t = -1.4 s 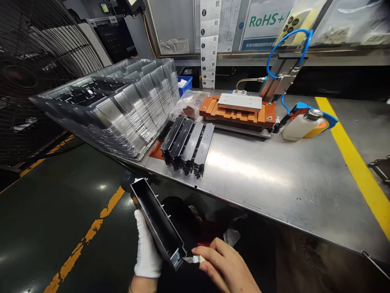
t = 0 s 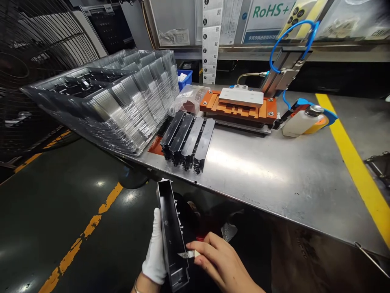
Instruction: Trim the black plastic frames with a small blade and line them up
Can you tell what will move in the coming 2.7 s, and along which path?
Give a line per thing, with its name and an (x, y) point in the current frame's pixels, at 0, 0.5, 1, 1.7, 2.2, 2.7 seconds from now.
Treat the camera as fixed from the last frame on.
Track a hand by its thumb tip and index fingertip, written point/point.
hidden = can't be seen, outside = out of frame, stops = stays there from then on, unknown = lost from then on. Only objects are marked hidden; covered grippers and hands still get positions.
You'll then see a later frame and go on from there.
black plastic frame: (172, 234) (181, 240) (183, 239) (183, 243) (190, 252) (186, 251)
small trimming knife: (191, 254) (196, 228) (196, 223) (197, 226) (220, 210) (217, 222)
left hand: (162, 209)/(176, 203) (177, 217)/(193, 227) (178, 221)/(193, 225) (178, 227)/(191, 226) (179, 235)/(190, 236) (172, 235)/(188, 229)
right hand: (197, 259)/(187, 246) (202, 235)/(194, 225) (202, 227)/(195, 218) (204, 226)/(197, 219) (221, 209)/(215, 209) (203, 235)/(201, 215)

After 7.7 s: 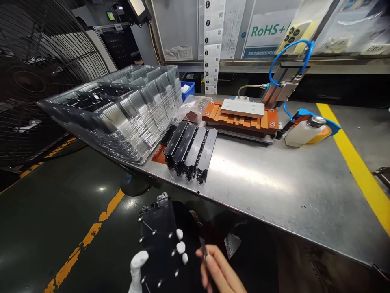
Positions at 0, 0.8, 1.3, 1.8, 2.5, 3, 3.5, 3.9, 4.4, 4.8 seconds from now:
black plastic frame: (160, 248) (184, 263) (185, 264) (186, 264) (180, 251) (180, 252) (175, 246) (159, 247) (154, 247) (153, 247)
small trimming knife: hidden (211, 244) (207, 241) (208, 247) (209, 254) (209, 257) (212, 241) (199, 247) (194, 265) (207, 244)
left hand: (146, 248)/(176, 239) (176, 260)/(175, 240) (185, 279)/(179, 238) (178, 273)/(178, 233) (172, 257)/(172, 228) (174, 258)/(173, 230) (160, 256)/(170, 227) (153, 241)/(175, 222) (149, 239)/(177, 222) (150, 245)/(178, 224)

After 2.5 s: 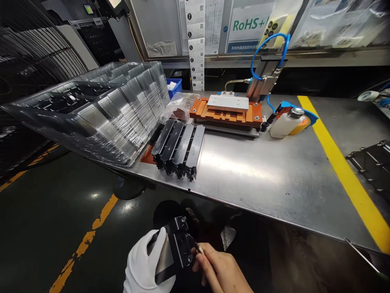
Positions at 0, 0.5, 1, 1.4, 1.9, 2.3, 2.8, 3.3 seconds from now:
black plastic frame: (172, 251) (172, 252) (167, 246) (150, 249) (146, 250) (144, 251) (144, 254) (148, 255)
small trimming knife: (200, 251) (199, 254) (203, 237) (192, 245) (187, 263) (200, 241) stops
left hand: (165, 258)/(162, 230) (167, 259)/(163, 231) (153, 258)/(161, 228) (145, 245)/(167, 222) (140, 242)/(169, 223) (142, 249)/(170, 224) (143, 252)/(172, 234) (140, 265)/(175, 241)
right hand: (198, 256)/(192, 264) (199, 259)/(197, 265) (200, 244)/(199, 257) (190, 248)/(192, 270) (184, 245)/(172, 268) (200, 244)/(193, 230) (202, 242)/(192, 231) (201, 246)/(191, 236)

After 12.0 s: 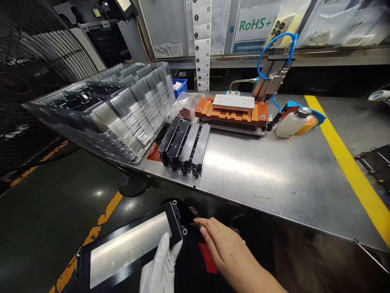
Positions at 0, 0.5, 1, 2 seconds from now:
small trimming knife: (199, 225) (192, 239) (198, 228) (222, 221)
right hand: (201, 230)/(192, 228) (192, 242)/(191, 264) (197, 236)/(193, 231) (188, 252)/(204, 240)

